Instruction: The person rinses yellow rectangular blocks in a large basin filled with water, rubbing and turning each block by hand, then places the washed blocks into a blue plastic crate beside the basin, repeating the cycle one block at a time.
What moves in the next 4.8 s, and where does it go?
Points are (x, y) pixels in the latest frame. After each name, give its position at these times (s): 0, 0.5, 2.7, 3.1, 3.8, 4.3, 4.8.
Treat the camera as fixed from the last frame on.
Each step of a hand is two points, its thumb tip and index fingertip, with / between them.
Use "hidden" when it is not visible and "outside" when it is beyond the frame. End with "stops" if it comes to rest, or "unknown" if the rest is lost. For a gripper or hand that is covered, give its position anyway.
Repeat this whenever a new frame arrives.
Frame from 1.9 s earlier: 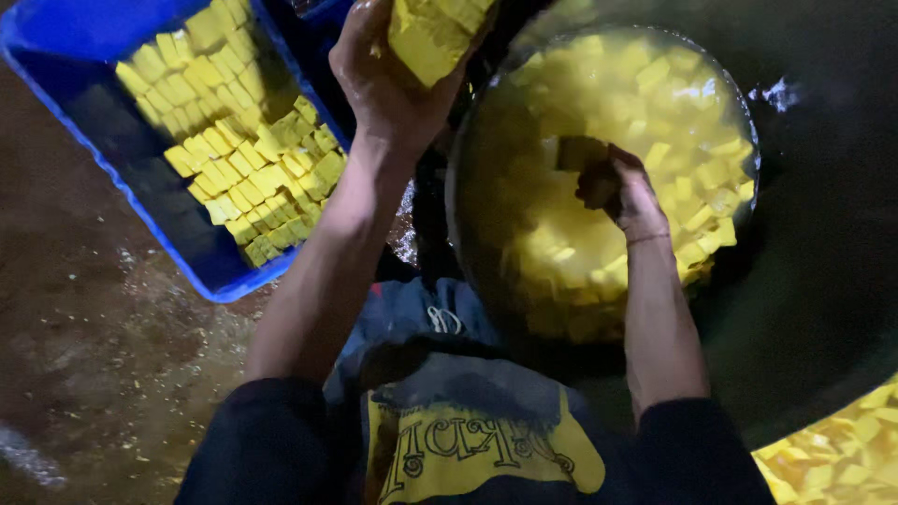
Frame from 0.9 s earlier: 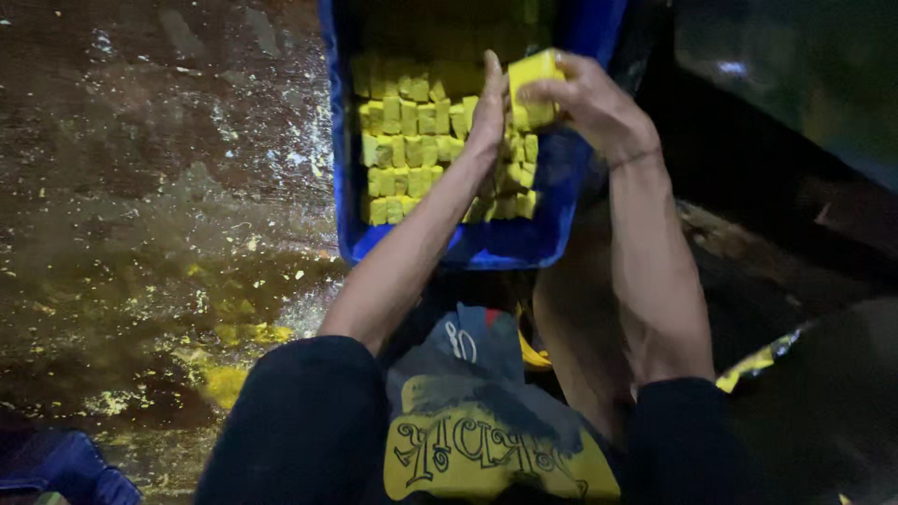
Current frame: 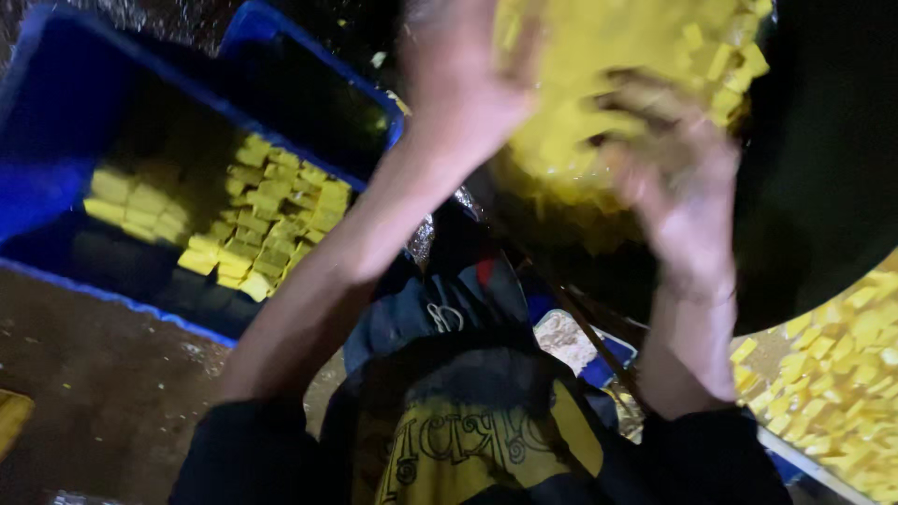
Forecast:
bunch of yellow blocks: hidden hidden hidden outside (345, 128) (157, 162) hidden
left hand: (508, 43)/outside (553, 157)/(557, 147) unknown
right hand: (583, 167)/(598, 112) (573, 130)/(575, 119) (605, 94)/(619, 79) (543, 120)/(536, 109) (326, 170)/(301, 120) (129, 178)/(150, 155) (160, 148)/(151, 102)

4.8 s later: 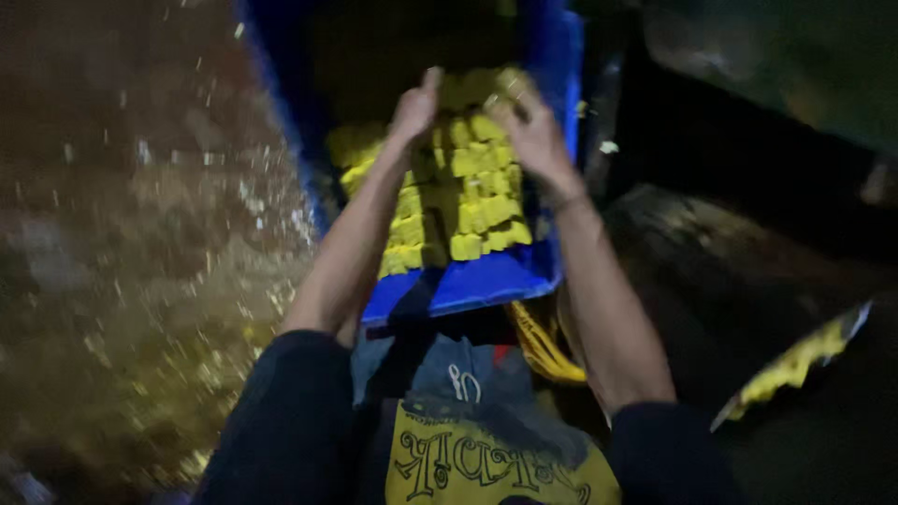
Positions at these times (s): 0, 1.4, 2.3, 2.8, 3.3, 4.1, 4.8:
bunch of yellow blocks: hidden hidden (786, 328) (821, 267) (776, 266) (674, 262) (390, 74)
left hand: (446, 49)/(443, 99) (695, 315)/(705, 299) (813, 305)/(815, 300) (853, 233)/(860, 244) unknown
right hand: (466, 94)/(488, 51) (813, 263)/(799, 275) (807, 323)/(807, 310) (722, 335)/(735, 314) (688, 280)/(694, 262) (688, 302)/(712, 269) (392, 91)/(381, 72)

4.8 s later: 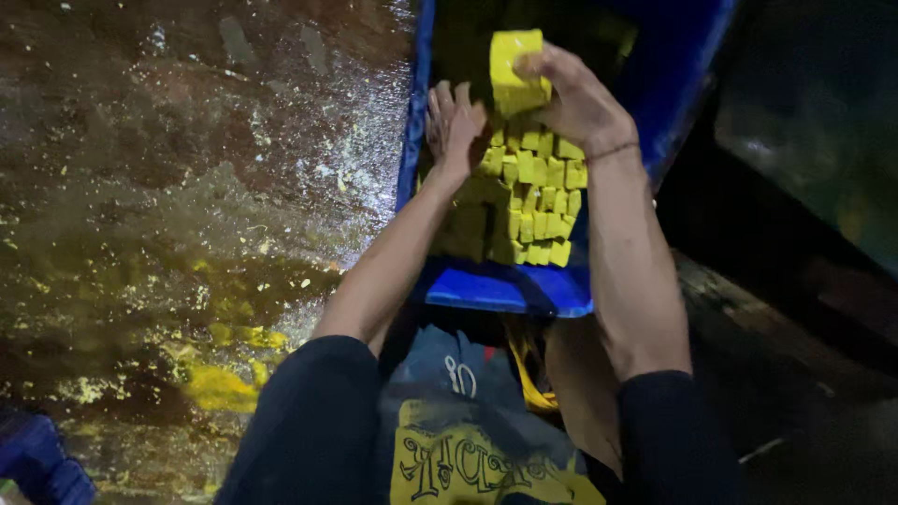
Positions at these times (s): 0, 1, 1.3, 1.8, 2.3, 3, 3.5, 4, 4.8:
bunch of yellow blocks: hidden hidden hidden hidden hidden (727, 412) (792, 405) (827, 400) (662, 288)
left hand: (494, 88)/(481, 80) (769, 377)/(788, 356) (622, 401)/(640, 387) (608, 383)/(617, 362) (692, 393)/(685, 369) (762, 414)/(752, 394) (824, 377)/(834, 399) (861, 381)/(866, 366) (644, 233)/(660, 228)
right hand: (514, 86)/(508, 65) outside/(786, 489) (622, 405)/(635, 399) (657, 413)/(663, 403) (721, 400)/(732, 392) (730, 411)/(734, 397) (692, 425)/(697, 417) (646, 382)/(649, 386) (686, 336)/(741, 304)

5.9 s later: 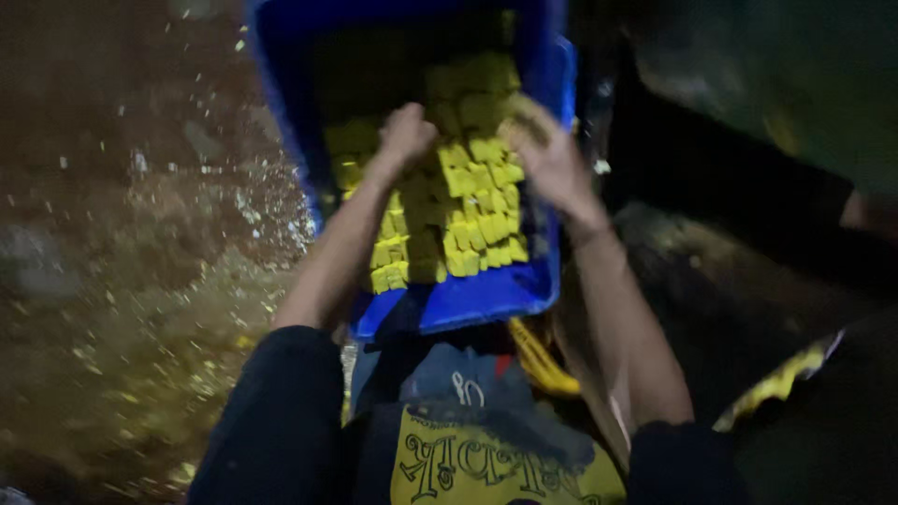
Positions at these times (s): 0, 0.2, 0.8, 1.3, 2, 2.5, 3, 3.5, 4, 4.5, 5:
bunch of yellow blocks: hidden hidden hidden hidden (731, 297) (758, 346) (840, 316) (767, 271) (535, 243) (371, 79) hidden
left hand: (436, 119)/(425, 113) (473, 95)/(453, 43) (669, 392)/(661, 387) (703, 330)/(693, 327) (754, 276)/(752, 283) (752, 300)/(766, 305) (866, 284)/(882, 294) (745, 263)/(787, 230) (523, 170)/(558, 170) (410, 154)/(384, 120) (399, 145)/(366, 115)
right hand: (490, 126)/(505, 90) (513, 296)/(521, 255) (655, 377)/(658, 363) (739, 363)/(740, 351) (789, 335)/(796, 316) (778, 341)/(794, 336) (826, 294)/(852, 301) (863, 377)/(863, 342) (526, 275)/(564, 187) (340, 93)/(374, 68) (517, 189)/(513, 150)

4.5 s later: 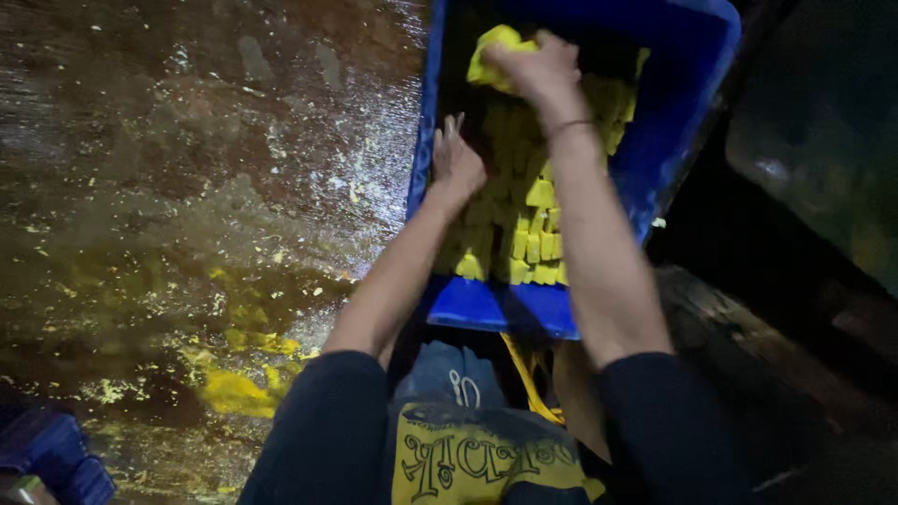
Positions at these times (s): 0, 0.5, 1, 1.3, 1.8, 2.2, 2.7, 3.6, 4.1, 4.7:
bunch of yellow blocks: hidden hidden hidden hidden hidden hidden (702, 394) (804, 423) (823, 397) (698, 341)
left hand: (491, 141)/(477, 101) (482, 129)/(461, 89) (760, 498)/(794, 493) (610, 441)/(615, 427) (612, 437)/(609, 421) (687, 411)/(679, 395) (732, 386)/(724, 389) (838, 404)/(849, 417) (858, 374)/(862, 366) (678, 285)/(709, 276)
right hand: (472, 60)/(502, 48) (612, 207)/(611, 171) outside/(740, 498) (621, 430)/(633, 426) (720, 437)/(717, 429) (754, 389)/(757, 396) (770, 485)/(782, 469) (670, 412)/(676, 415) (653, 415)/(649, 399) (707, 389)/(734, 363)

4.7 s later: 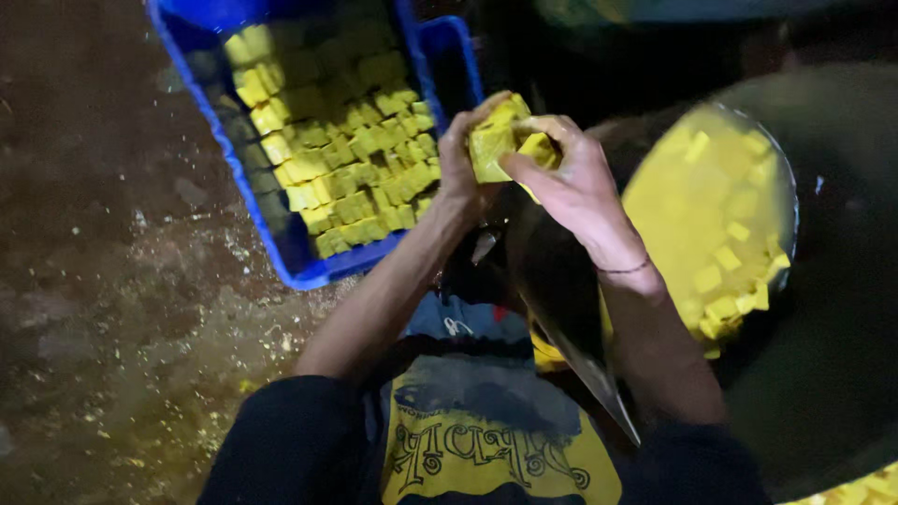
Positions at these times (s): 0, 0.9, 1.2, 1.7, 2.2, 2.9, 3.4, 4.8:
bunch of yellow blocks: hidden hidden hidden hidden hidden hidden (703, 210) (760, 125)
left hand: (476, 115)/(507, 96) outside (328, 8)/(346, 34) (735, 221)/(742, 174) (585, 316)/(600, 312) (700, 213)/(709, 215) (730, 212)/(734, 202) (748, 89)/(771, 85)
right hand: (505, 164)/(514, 129) outside (353, 58)/(361, 30) (678, 299)/(701, 273) (604, 339)/(607, 337) (709, 205)/(732, 197) (724, 239)/(722, 224) (631, 161)/(642, 144)

